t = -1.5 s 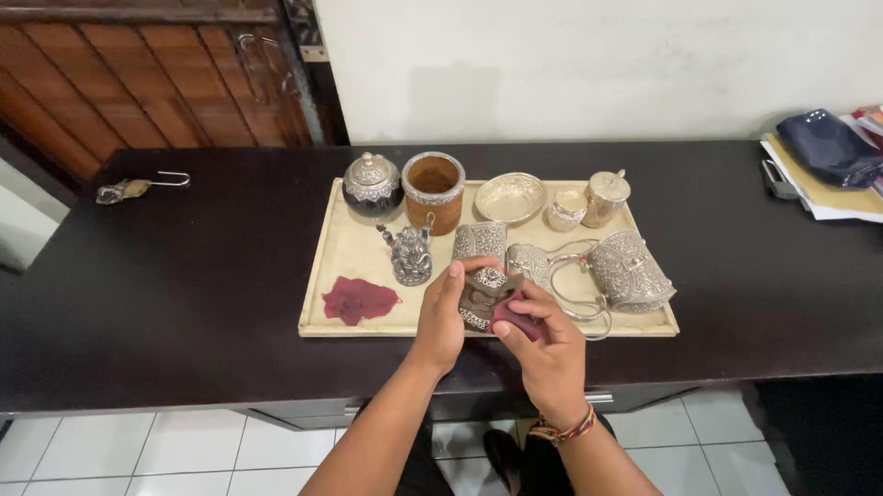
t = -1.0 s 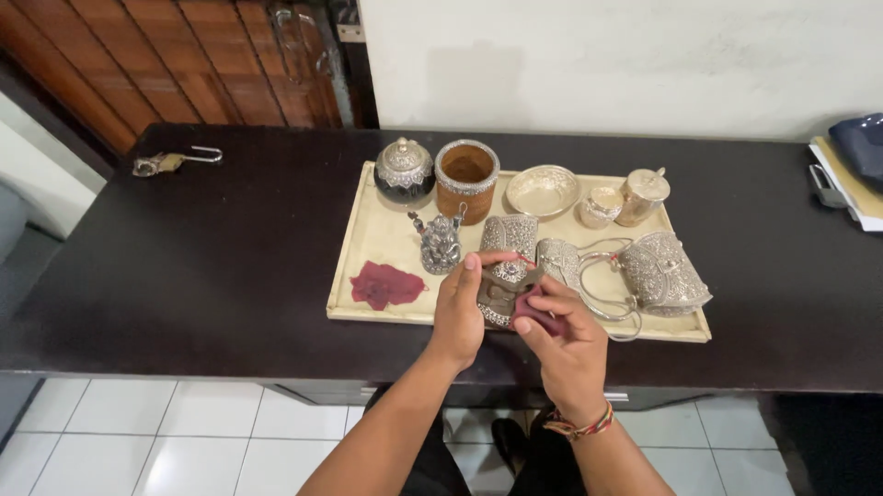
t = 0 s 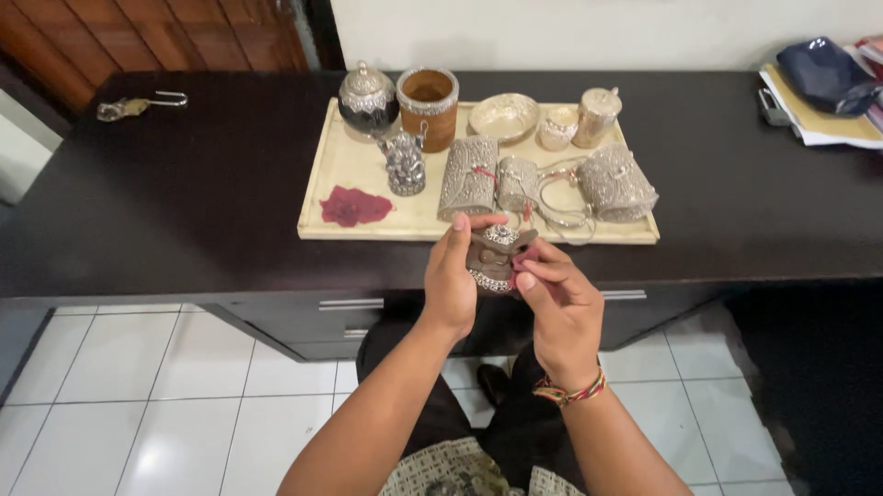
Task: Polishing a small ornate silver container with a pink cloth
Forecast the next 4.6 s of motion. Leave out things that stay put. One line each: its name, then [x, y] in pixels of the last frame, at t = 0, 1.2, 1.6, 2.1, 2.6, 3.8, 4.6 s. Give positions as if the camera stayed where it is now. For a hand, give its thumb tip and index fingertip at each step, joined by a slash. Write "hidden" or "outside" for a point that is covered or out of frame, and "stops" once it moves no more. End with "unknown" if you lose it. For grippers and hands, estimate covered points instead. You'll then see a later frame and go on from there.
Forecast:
small brown figurine with ornate silver trim: [495, 260] [503, 329] [507, 333] [521, 332] [527, 325] [580, 272] [594, 250]
pink polishing cloth: [526, 260] [528, 334] [535, 353] [532, 366] [537, 359] [592, 297] [612, 277]
left hand: [460, 214]/[503, 217] [488, 315]/[501, 296] [493, 318]/[505, 302] [509, 321]/[518, 299] [513, 307]/[525, 293] [566, 250]/[575, 241] [584, 232]/[589, 220]
right hand: [519, 276]/[524, 267] [532, 354]/[528, 339] [527, 366]/[536, 340] [551, 352]/[545, 339] [548, 349]/[559, 334] [599, 290]/[609, 272] [624, 265]/[624, 263]

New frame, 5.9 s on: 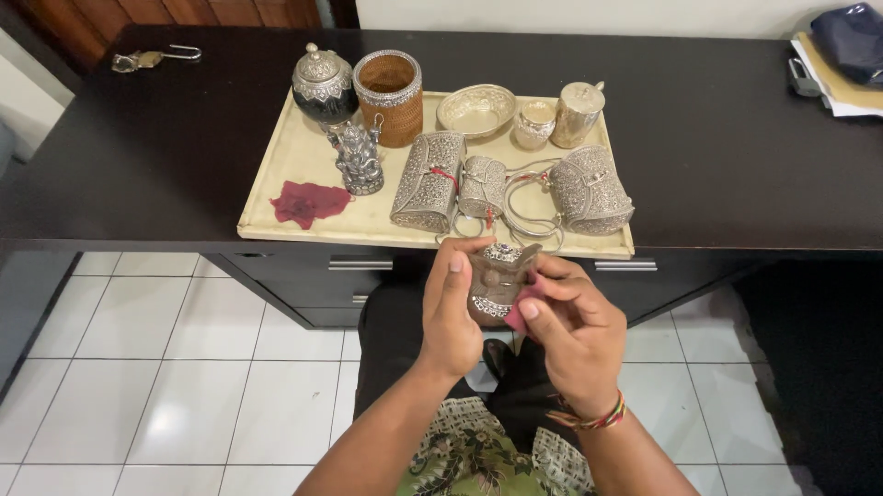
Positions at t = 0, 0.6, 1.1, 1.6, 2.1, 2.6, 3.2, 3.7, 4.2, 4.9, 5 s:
left hand: [454, 254]/[491, 241] [459, 259]/[497, 248] [457, 256]/[497, 247] [458, 261]/[496, 250] [457, 262]/[495, 249] [458, 265]/[494, 251] [460, 267]/[494, 248] [458, 263]/[494, 248] [475, 258]/[503, 243] [466, 255]/[500, 246] [464, 254]/[501, 244]
right hand: [527, 304]/[535, 286] [525, 308]/[539, 281] [525, 312]/[539, 282] [536, 305]/[542, 291] [541, 301]/[542, 289] [543, 294]/[537, 283] [541, 298]/[543, 288] [532, 304]/[541, 286] [540, 296]/[544, 274] stops

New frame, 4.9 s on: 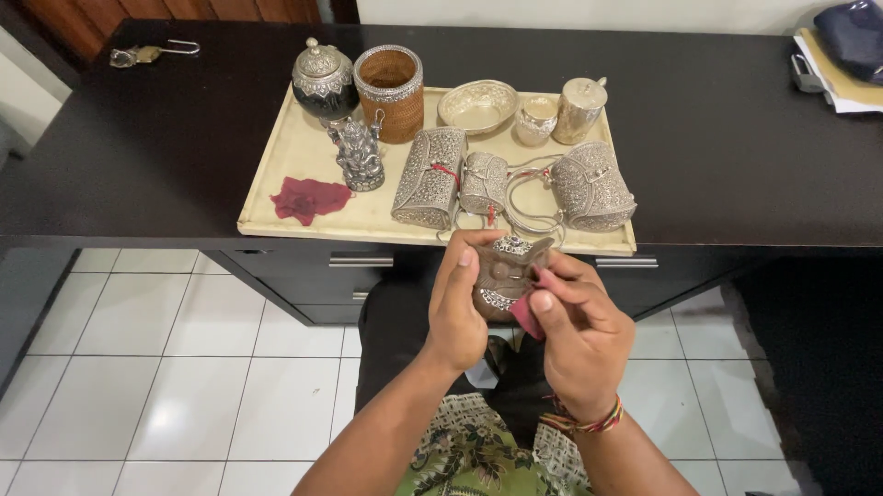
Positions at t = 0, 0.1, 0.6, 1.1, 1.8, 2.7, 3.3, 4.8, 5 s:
pink polishing cloth: [527, 310] [529, 309] [530, 303] [532, 308] [524, 292] [505, 304] stops
left hand: [467, 252]/[502, 242] [466, 251]/[502, 241] [472, 248]/[503, 240] [468, 248]/[501, 243] [457, 230]/[495, 228] [451, 244]/[486, 239] [454, 247]/[486, 246] stops
right hand: [539, 296]/[543, 278] [543, 291]/[542, 280] [543, 287]/[544, 271] [546, 292]/[544, 278] [531, 275]/[536, 261] [512, 296]/[515, 278] [512, 293]/[521, 280] [515, 306]/[537, 301] [517, 305]/[529, 294]

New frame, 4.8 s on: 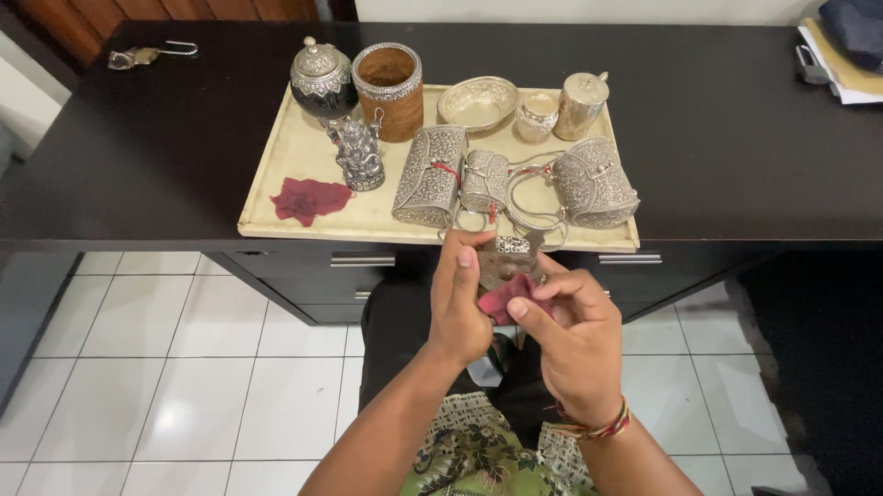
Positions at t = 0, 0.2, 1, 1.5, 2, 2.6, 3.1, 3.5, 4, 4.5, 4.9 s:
small brown figurine with ornate silver trim: [508, 269] [505, 269] [501, 265] [499, 268] [499, 268] [500, 270] [496, 269] [503, 271] [501, 269] [499, 272] [487, 275]
pink polishing cloth: [505, 298] [503, 301] [501, 301] [504, 304] [508, 306] [508, 309] [505, 307] [498, 309] [497, 308] [497, 309] [484, 314]
left hand: [460, 254]/[493, 244] [460, 251]/[492, 242] [448, 269]/[476, 240] [447, 273]/[473, 240] [446, 272]/[474, 238] [448, 273]/[475, 239] [445, 269]/[472, 238] [459, 275]/[479, 239] [452, 266]/[481, 239] [448, 263]/[480, 244] [435, 264]/[470, 246]
right hand: [517, 305]/[540, 300] [519, 304]/[531, 293] [517, 297]/[513, 295] [521, 301]/[519, 304] [527, 305]/[519, 307] [524, 309]/[520, 310] [523, 308]/[519, 305] [514, 310]/[510, 306] [514, 310]/[511, 305] [514, 311]/[511, 306] [500, 313]/[498, 309]

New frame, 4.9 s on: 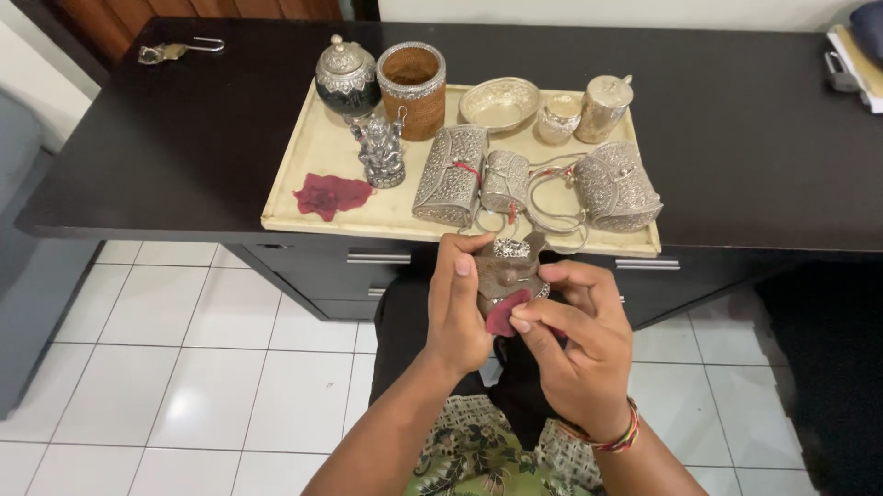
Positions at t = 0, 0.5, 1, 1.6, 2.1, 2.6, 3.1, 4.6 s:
pink polishing cloth: [505, 313] [497, 320] [510, 320] [516, 325] [515, 327] [519, 335] [517, 329] [515, 329]
left hand: [458, 261]/[492, 246] [445, 266]/[478, 252] [466, 265]/[496, 252] [478, 272]/[502, 256] [475, 267]/[501, 254] [466, 260]/[496, 257] stops

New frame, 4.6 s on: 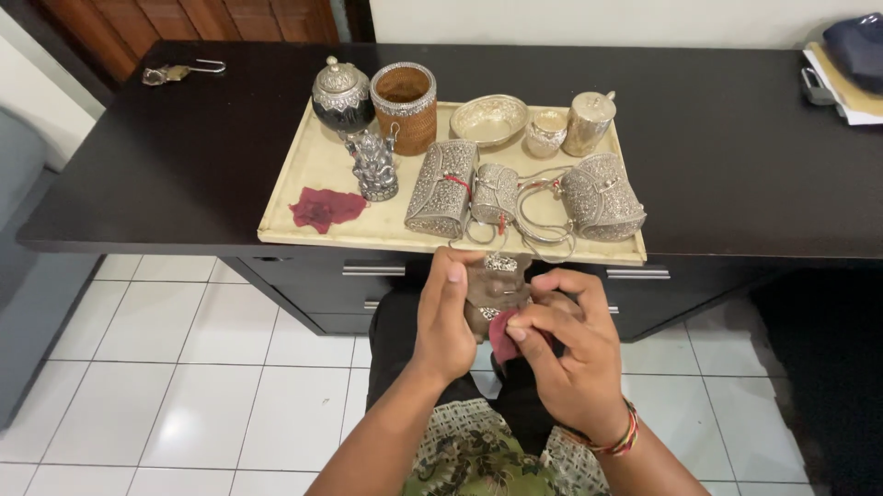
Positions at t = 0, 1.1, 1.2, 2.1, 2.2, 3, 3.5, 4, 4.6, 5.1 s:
left hand: [453, 269]/[482, 267] [462, 276]/[480, 263] [470, 283]/[485, 263] [456, 284]/[474, 262] [464, 286]/[477, 261] [450, 277]/[472, 261] [469, 292]/[477, 261] [472, 295]/[477, 262] [472, 295]/[477, 261] [452, 283]/[473, 262]

